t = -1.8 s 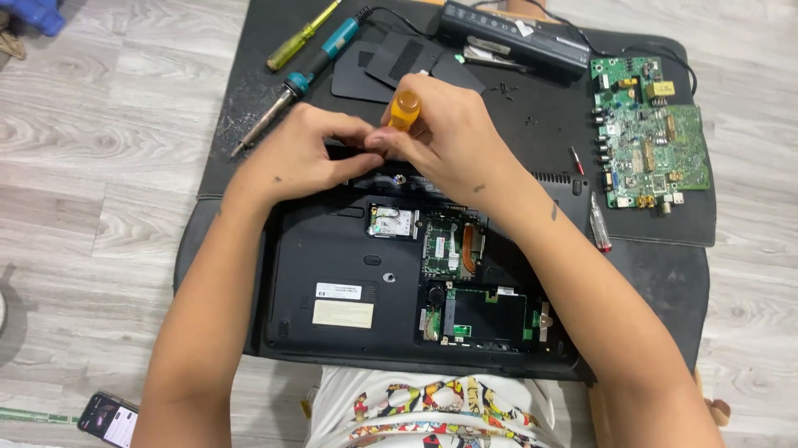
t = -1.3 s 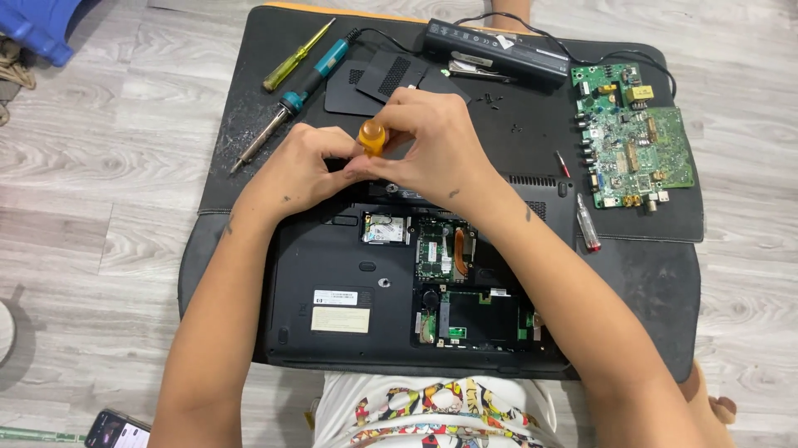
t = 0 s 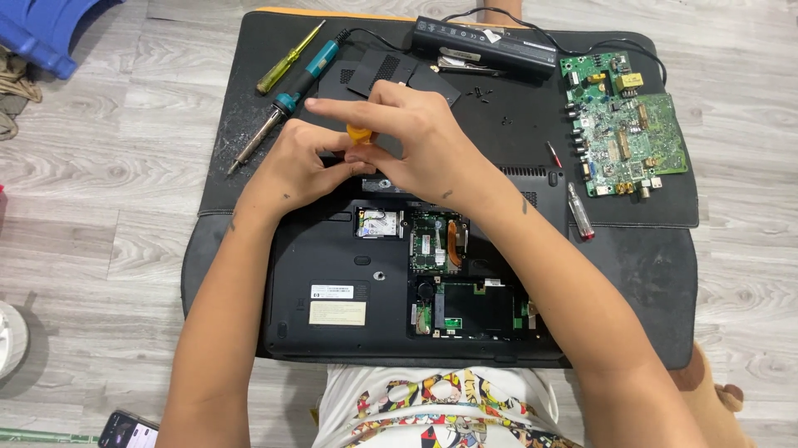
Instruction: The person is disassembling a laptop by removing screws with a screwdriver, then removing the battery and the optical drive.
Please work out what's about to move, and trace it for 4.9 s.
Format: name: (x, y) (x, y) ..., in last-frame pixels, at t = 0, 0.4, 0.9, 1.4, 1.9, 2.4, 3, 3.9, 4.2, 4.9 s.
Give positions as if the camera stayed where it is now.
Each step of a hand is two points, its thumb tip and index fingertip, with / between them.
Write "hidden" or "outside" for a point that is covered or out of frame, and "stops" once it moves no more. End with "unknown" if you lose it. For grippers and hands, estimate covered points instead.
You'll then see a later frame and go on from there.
orange-handled screwdriver: (360, 133) (358, 129) hidden hidden hidden (340, 134) (358, 124) (394, 99) (486, 102) (759, 149)
left hand: (363, 169)/(361, 159) (363, 169)/(365, 159) (362, 169)/(347, 162) (365, 166)/(342, 160) (370, 174)/(353, 159) (359, 167)/(359, 157) (356, 168)/(361, 157) (351, 186)/(359, 162) (350, 179)/(353, 179) (375, 160)/(394, 156)
right hand: (356, 157)/(315, 107) (346, 151)/(315, 94) (365, 147)/(362, 135) (340, 155)/(345, 142) (346, 128)/(334, 117) (343, 159)/(300, 124) (370, 149)/(334, 87) (383, 137)/(374, 85) (464, 130)/(469, 82) (740, 154)/(767, 129)

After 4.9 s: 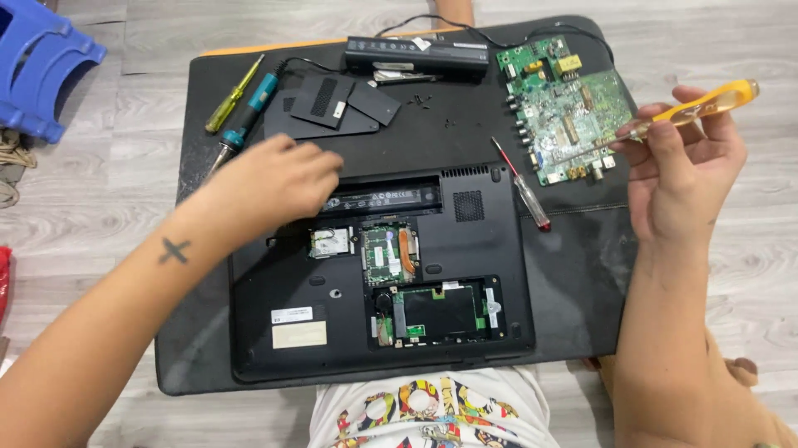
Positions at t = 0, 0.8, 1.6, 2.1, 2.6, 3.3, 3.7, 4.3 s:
orange-handled screwdriver: (680, 115) (674, 122) (659, 126) (657, 127) (651, 128) (641, 133) (634, 135) (631, 138)
left hand: (303, 186)/(319, 179) (476, 98)/(477, 97) (496, 97)/(489, 101) (490, 104)/(486, 108) (497, 109)/(487, 109) (453, 112)/(453, 112) (450, 129)/(457, 116) (442, 129)/(431, 119)
right hand: (659, 123)/(685, 92) (656, 130)/(669, 107) (646, 133)/(657, 110) (642, 134)/(654, 111) (636, 135)/(649, 113) (626, 141)/(637, 118) (623, 142)/(633, 123) (628, 140)/(631, 126)

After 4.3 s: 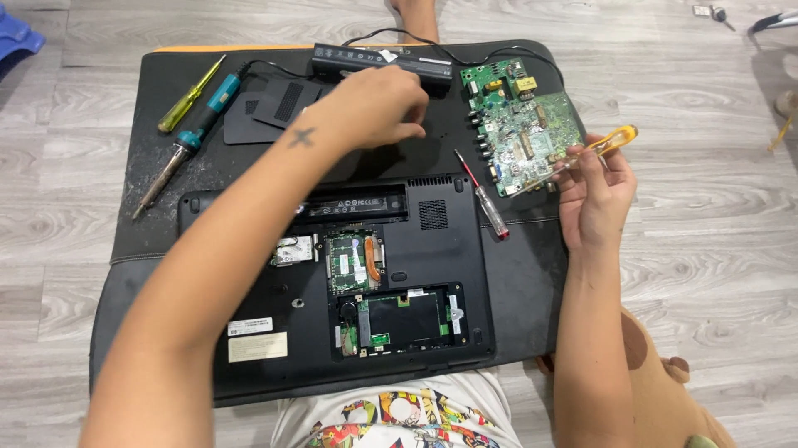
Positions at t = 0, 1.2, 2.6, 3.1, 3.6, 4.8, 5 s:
orange-handled screwdriver: (594, 149) (528, 195) (427, 221) (414, 232) (413, 207) (399, 199) (407, 190)
black laptop: (339, 283) (330, 271) (347, 269) (346, 252) (332, 259) stops
left hand: (417, 132)/(406, 122) (339, 198)/(315, 193) (352, 187)/(346, 176) (341, 154)/(334, 174) (344, 210)/(401, 164) (407, 198)/(398, 167) (373, 196)/(414, 135)
right hand: (591, 151)/(594, 138) (518, 212)/(535, 182) (391, 210)/(393, 206) (404, 227)/(390, 213) (414, 219)/(413, 218) (399, 227)/(416, 204) (407, 216)/(406, 202)

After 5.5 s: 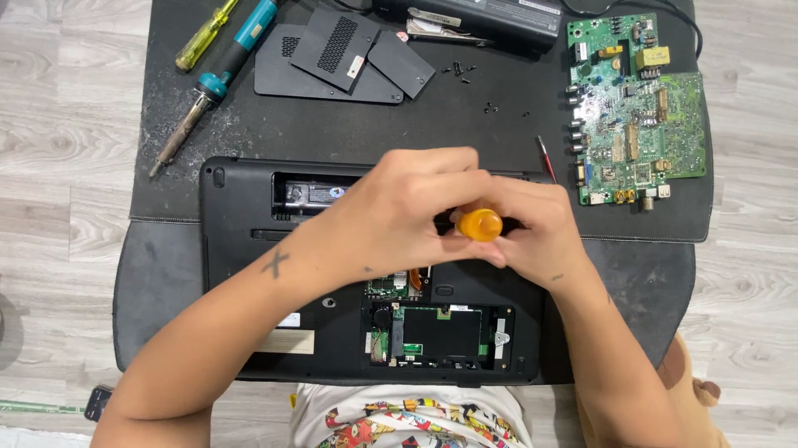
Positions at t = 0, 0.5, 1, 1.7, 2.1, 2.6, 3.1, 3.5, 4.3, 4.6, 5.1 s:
orange-handled screwdriver: (478, 225) (493, 209) (484, 241) (514, 212) (548, 176) (508, 195) (504, 213) (478, 227) (474, 220) (469, 216) (483, 231)
left hand: (499, 260)/(497, 208) (413, 191)/(459, 140) (420, 190)/(440, 164) (421, 199)/(439, 184) (427, 203)/(442, 187) (428, 226)/(434, 209) (422, 239)/(428, 218) (432, 228)/(443, 201) (471, 245)/(473, 210) (464, 246)/(489, 205) (478, 265)/(476, 212)
right hand: (457, 249)/(463, 209) (471, 230)/(469, 222) (461, 244)/(458, 231) (458, 227)/(457, 195) (473, 208)/(483, 160) (460, 212)/(468, 199) (463, 215)/(464, 205) (452, 222)/(461, 222) (460, 236)/(470, 211) (473, 227)/(465, 202) (460, 233)/(466, 219)

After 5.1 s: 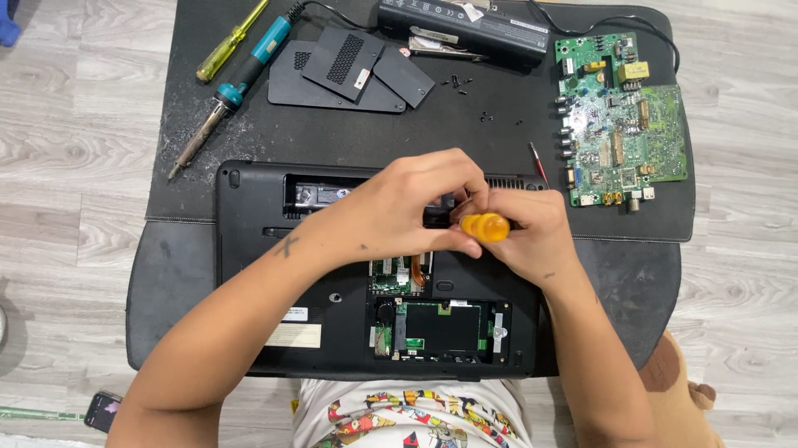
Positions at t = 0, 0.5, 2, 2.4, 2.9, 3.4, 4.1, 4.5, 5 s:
orange-handled screwdriver: (481, 227) (525, 188) (592, 304) (599, 290) (547, 310) (461, 298) (551, 272) (424, 212) (429, 222)
black laptop: (379, 268) (379, 268) (356, 285) (287, 253) (305, 181) (297, 191) (331, 235) stops
left hand: (476, 254)/(473, 206) (435, 206)/(442, 199) (205, 309)/(178, 253) (81, 224)/(38, 144) unknown
right hand: (460, 232)/(466, 218) (482, 216)/(479, 215) (525, 306)/(543, 324) (526, 312)/(550, 266) (486, 321)/(530, 345) (428, 321)/(472, 340) (510, 275)/(496, 283) (402, 245)/(397, 248) (395, 235)/(390, 236)

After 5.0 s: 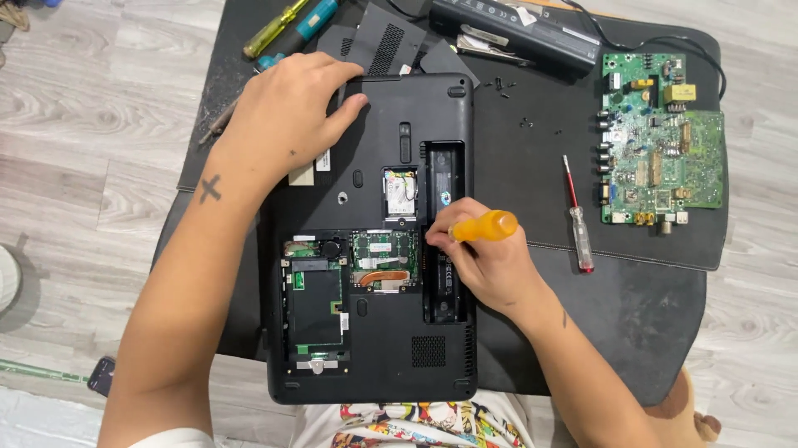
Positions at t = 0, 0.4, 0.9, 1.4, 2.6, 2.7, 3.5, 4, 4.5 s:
orange-handled screwdriver: (476, 229) (448, 195) (517, 165) (437, 129) (444, 160) (445, 164) (438, 163) (452, 196) (441, 178)
stack of black plastic cover panels: (389, 47) (389, 47) (402, 39) (408, 36) (410, 40) (410, 38) (413, 46) (395, 45) (378, 11)
left hand: (354, 97)/(351, 70) (399, 164)/(421, 131) (414, 42)/outside (414, 63)/(397, 21) (426, 35)/outside (415, 21)/outside (426, 37)/(413, 24) (437, 52)/(430, 34) outside
right hand: (440, 238)/(436, 239) (437, 233)/(438, 228) (495, 209)/(482, 206) (424, 207)/(454, 152) (450, 206)/(460, 189) (450, 207)/(465, 212) (452, 207)/(459, 205) (455, 216)/(471, 221) (457, 214)/(468, 213)

